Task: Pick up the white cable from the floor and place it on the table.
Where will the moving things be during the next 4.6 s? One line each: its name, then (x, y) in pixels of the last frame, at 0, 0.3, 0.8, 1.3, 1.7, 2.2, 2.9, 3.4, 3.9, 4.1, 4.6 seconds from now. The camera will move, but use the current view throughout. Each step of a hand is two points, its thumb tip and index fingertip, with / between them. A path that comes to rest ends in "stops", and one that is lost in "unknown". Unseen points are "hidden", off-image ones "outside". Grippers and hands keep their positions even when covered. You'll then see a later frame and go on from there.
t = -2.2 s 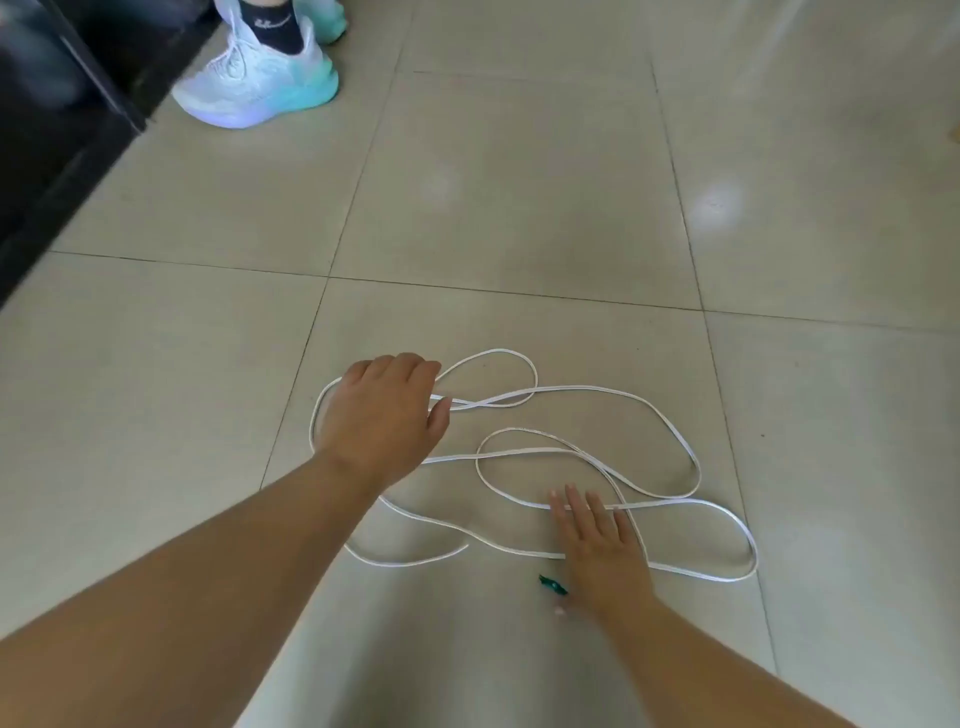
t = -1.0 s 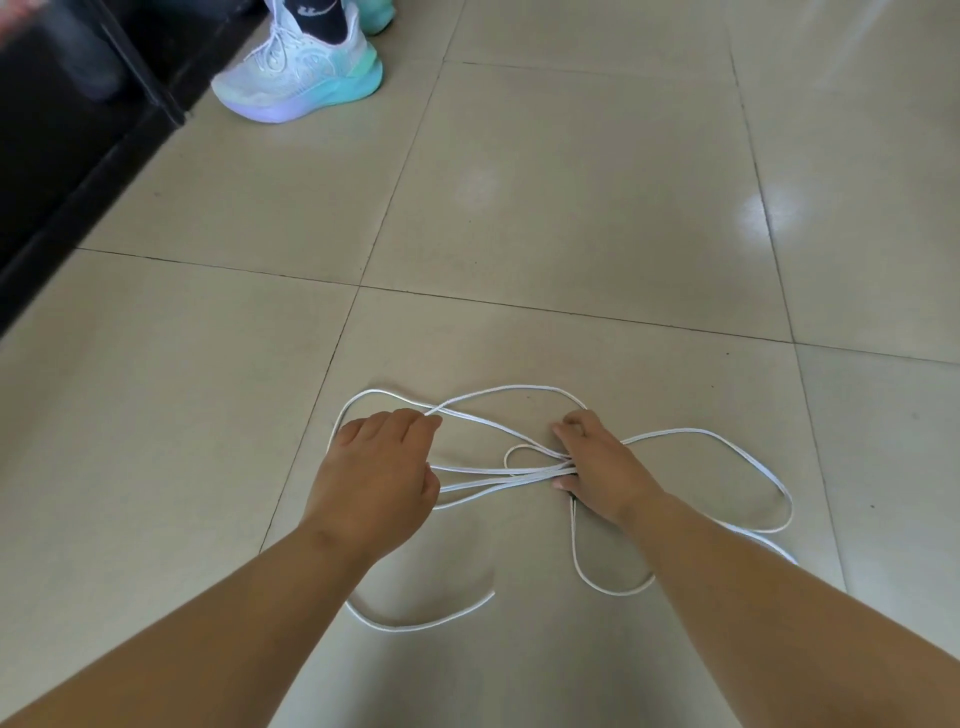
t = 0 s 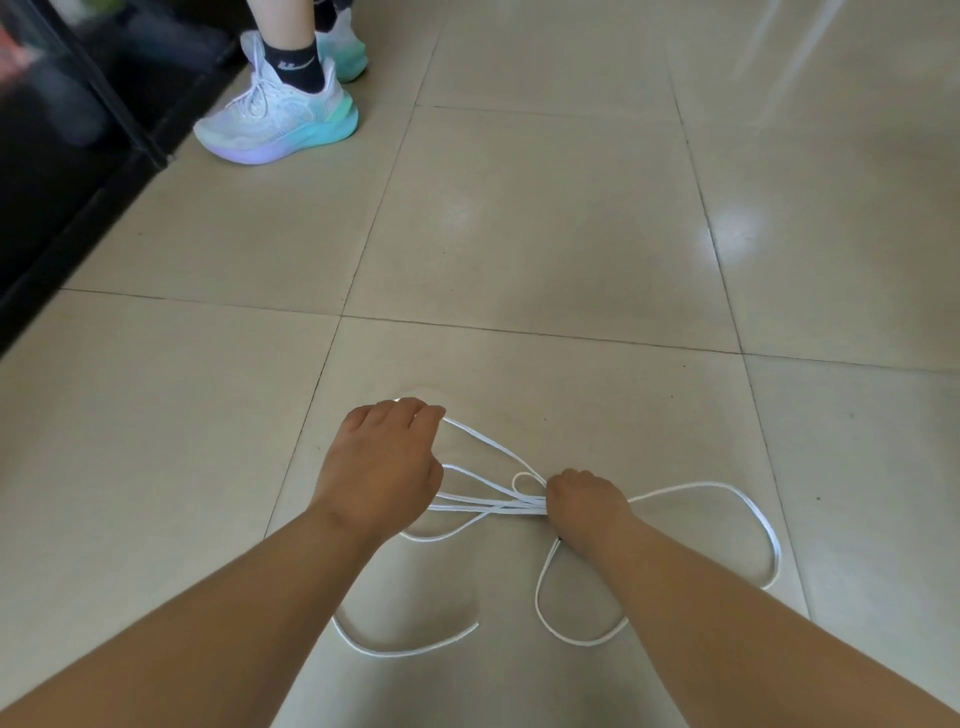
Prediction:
white cable with green connector: (533, 504) (585, 389) hidden hidden hidden outside outside outside outside outside outside
left hand: (421, 448)/(435, 404) (448, 275)/(447, 248) unknown
right hand: (562, 486)/(558, 481) (628, 381)/(619, 382) unknown

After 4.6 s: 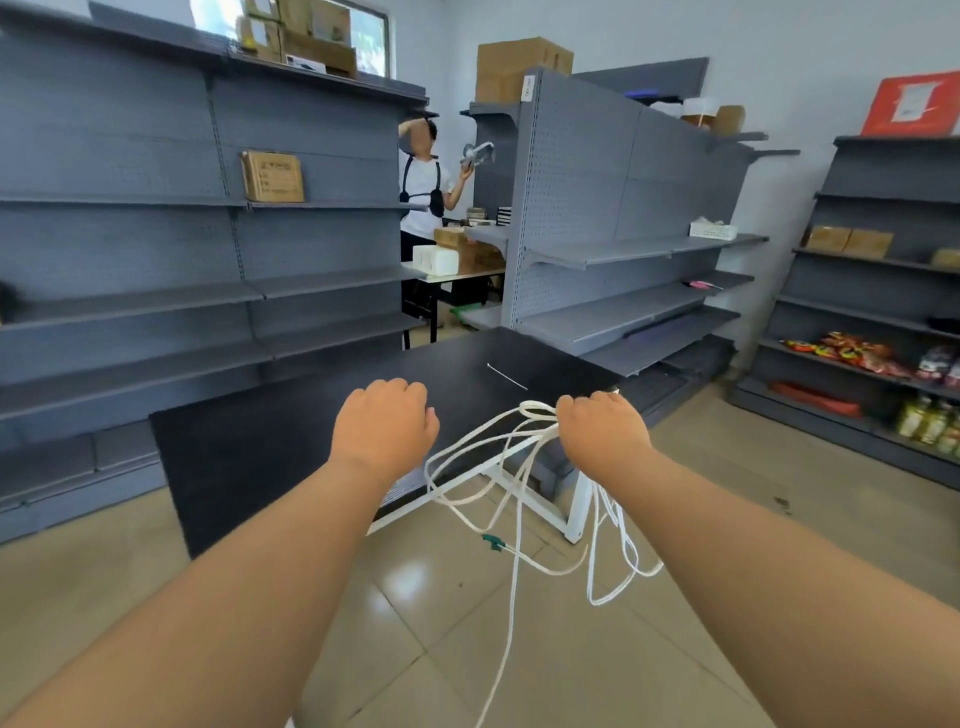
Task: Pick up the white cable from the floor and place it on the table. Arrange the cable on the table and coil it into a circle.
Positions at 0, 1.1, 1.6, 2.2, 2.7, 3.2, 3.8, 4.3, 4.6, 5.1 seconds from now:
white cable with green connector: (545, 437) (408, 231) (357, 275) (374, 378) (404, 396) (409, 382) stops
left hand: (428, 399)/(414, 402) (338, 231)/(326, 234) (302, 251)/(289, 255) (324, 333)/(314, 340) (341, 356)/(333, 365) (350, 345)/(341, 352) (353, 346)/(345, 353) (352, 350)/(345, 358) stops
right hand: (580, 418)/(573, 412) (438, 216)/(431, 208) (379, 258)/(373, 255) (391, 348)/(383, 346) (418, 383)/(409, 368) (427, 359)/(421, 355) (426, 377)/(428, 380) (411, 394)/(410, 394) (403, 411)/(405, 407) (422, 402)/(416, 407)

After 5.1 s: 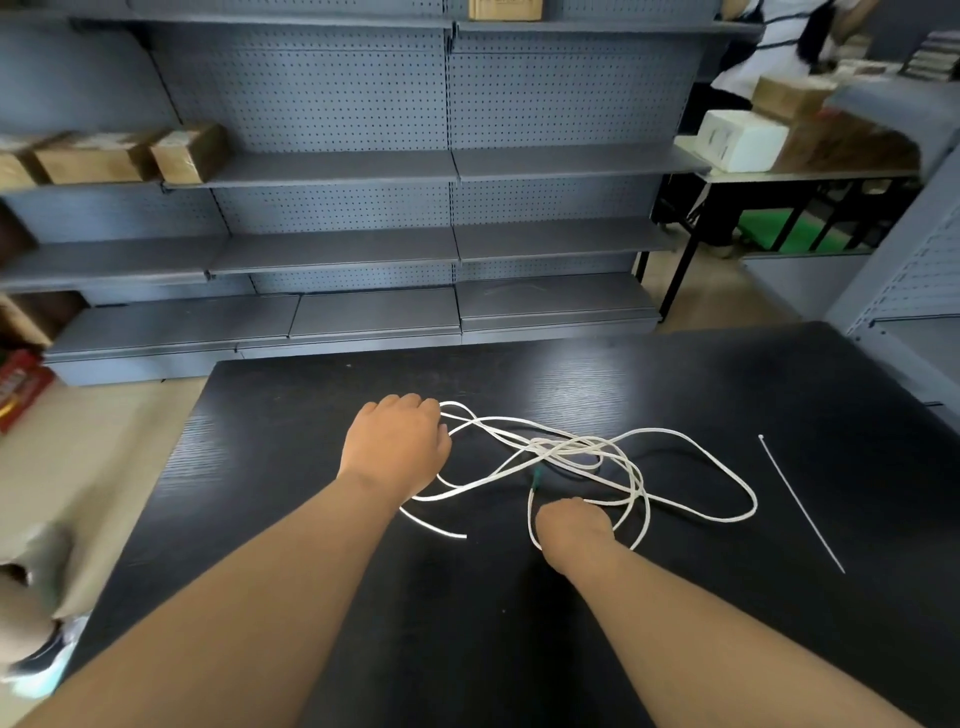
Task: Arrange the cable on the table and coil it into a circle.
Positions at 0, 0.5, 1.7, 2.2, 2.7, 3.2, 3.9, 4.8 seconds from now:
white cable with green connector: (567, 450) (567, 455) (518, 355) (496, 318) (507, 303) (505, 290) (502, 299) (490, 259)
left hand: (440, 415)/(427, 418) (451, 415)/(441, 420) (484, 21)/(493, 54) (384, 42)/(394, 91) (435, 136)/(431, 97) (466, 148)/(470, 169) (485, 180)/(509, 203) (493, 210)/(492, 220)
right hand: (562, 527)/(553, 516) (567, 538)/(559, 536) (506, 302)/(507, 302) (517, 158)/(517, 168) (543, 84)/(526, 83) (562, 104)/(549, 87) (564, 98)/(552, 80) (514, 162)/(495, 124)

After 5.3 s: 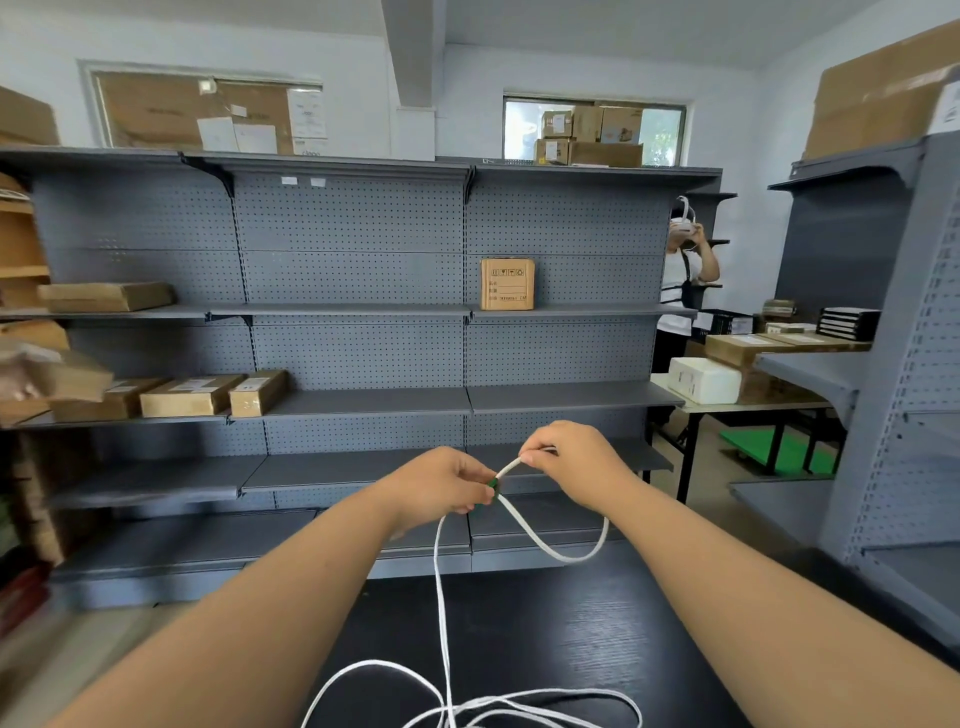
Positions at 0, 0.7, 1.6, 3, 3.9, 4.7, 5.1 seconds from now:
white cable with green connector: (504, 504) (507, 512) (524, 517) (512, 499) (442, 510) (425, 514) (451, 438)
left hand: (493, 488)/(506, 491) (490, 492)/(496, 443) (501, 472)/(500, 440) (522, 437)/(545, 449) (498, 444)/(490, 463) (422, 412)/(434, 425) (386, 449)/(386, 474)
right hand: (520, 450)/(517, 458) (497, 491)/(489, 489) (509, 482)/(506, 476) (536, 429)/(534, 419) (519, 449)/(511, 416) (535, 461)/(529, 465) (539, 461)/(535, 470)

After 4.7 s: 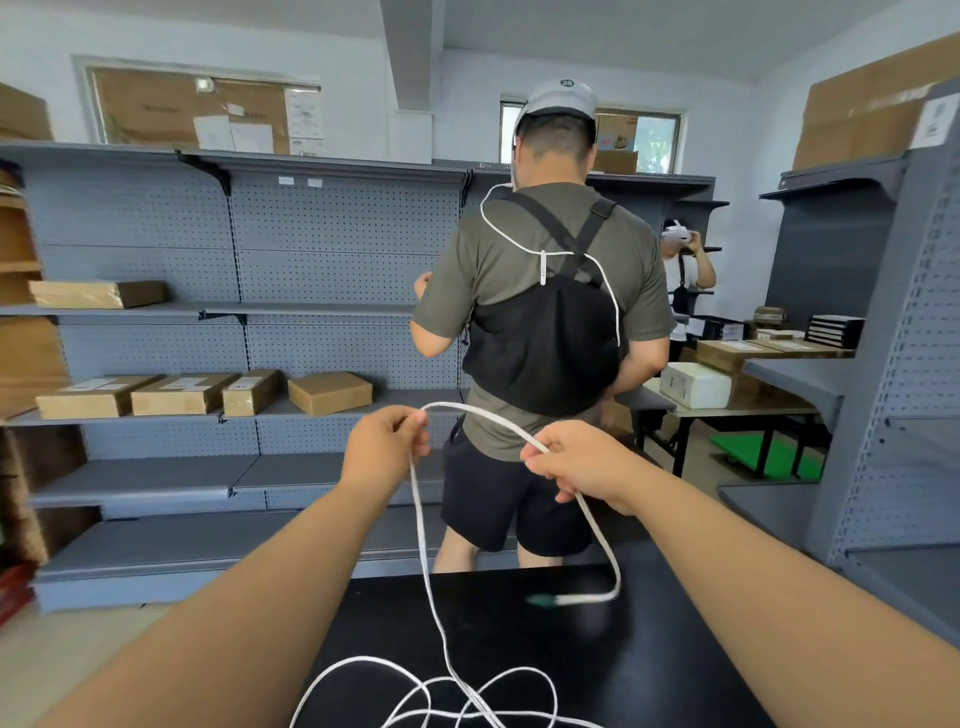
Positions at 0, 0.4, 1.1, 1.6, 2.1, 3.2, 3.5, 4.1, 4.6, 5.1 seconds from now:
white cable with green connector: (418, 510) (445, 436) (458, 441) (492, 469) (485, 457) (456, 494) (469, 486) (495, 478) (489, 468) (486, 464)
left hand: (417, 410)/(429, 423) (381, 447)/(381, 472) (435, 448)/(443, 461) (515, 484)/(517, 482) (464, 418)/(483, 424) (481, 444)/(497, 432) (472, 446)/(478, 435) (472, 424)/(495, 428) (496, 479)/(492, 466) (482, 481)/(491, 488)
right hand: (527, 459)/(521, 463) (531, 459)/(527, 468) (547, 442)/(535, 444) (563, 419)/(554, 415) (527, 438)/(518, 434) (495, 430)/(489, 435) (524, 415)/(516, 420) (533, 413)/(526, 411) (534, 404)/(529, 415) (544, 409)/(538, 421)

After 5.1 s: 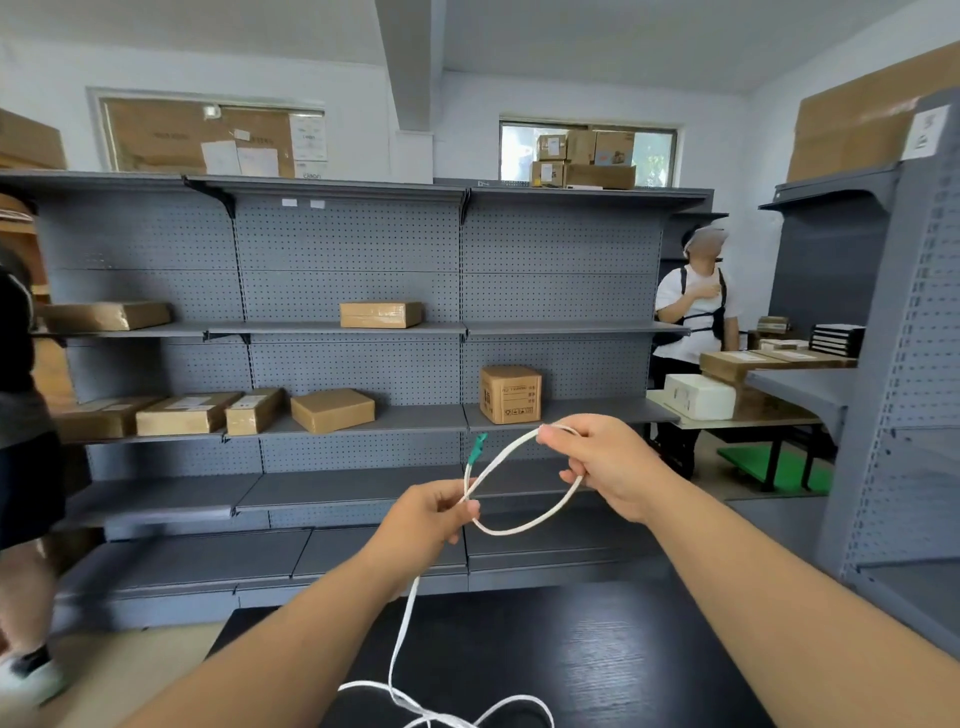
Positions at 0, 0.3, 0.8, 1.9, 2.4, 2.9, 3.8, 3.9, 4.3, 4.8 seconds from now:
white cable with green connector: (480, 483) (481, 488) (488, 500) (465, 521) (499, 527) (489, 535) (455, 531) (449, 529) (410, 514) (422, 492)
left hand: (477, 501)/(486, 508) (474, 508)/(495, 499) (473, 516)/(503, 508) (492, 440)/(484, 457) (511, 484)/(512, 491) (520, 435)/(523, 437) (470, 467)/(470, 476) (467, 473)/(469, 476) (441, 446)/(437, 457) (464, 415)/(464, 419)
right hand: (537, 427)/(532, 439) (535, 420)/(534, 435) (575, 415)/(566, 430) (512, 450)/(522, 458) (562, 443)/(569, 471) (571, 466)/(572, 480) (511, 411)/(512, 431) (511, 410)/(508, 428) (525, 423)/(516, 435) (517, 423)/(523, 416)

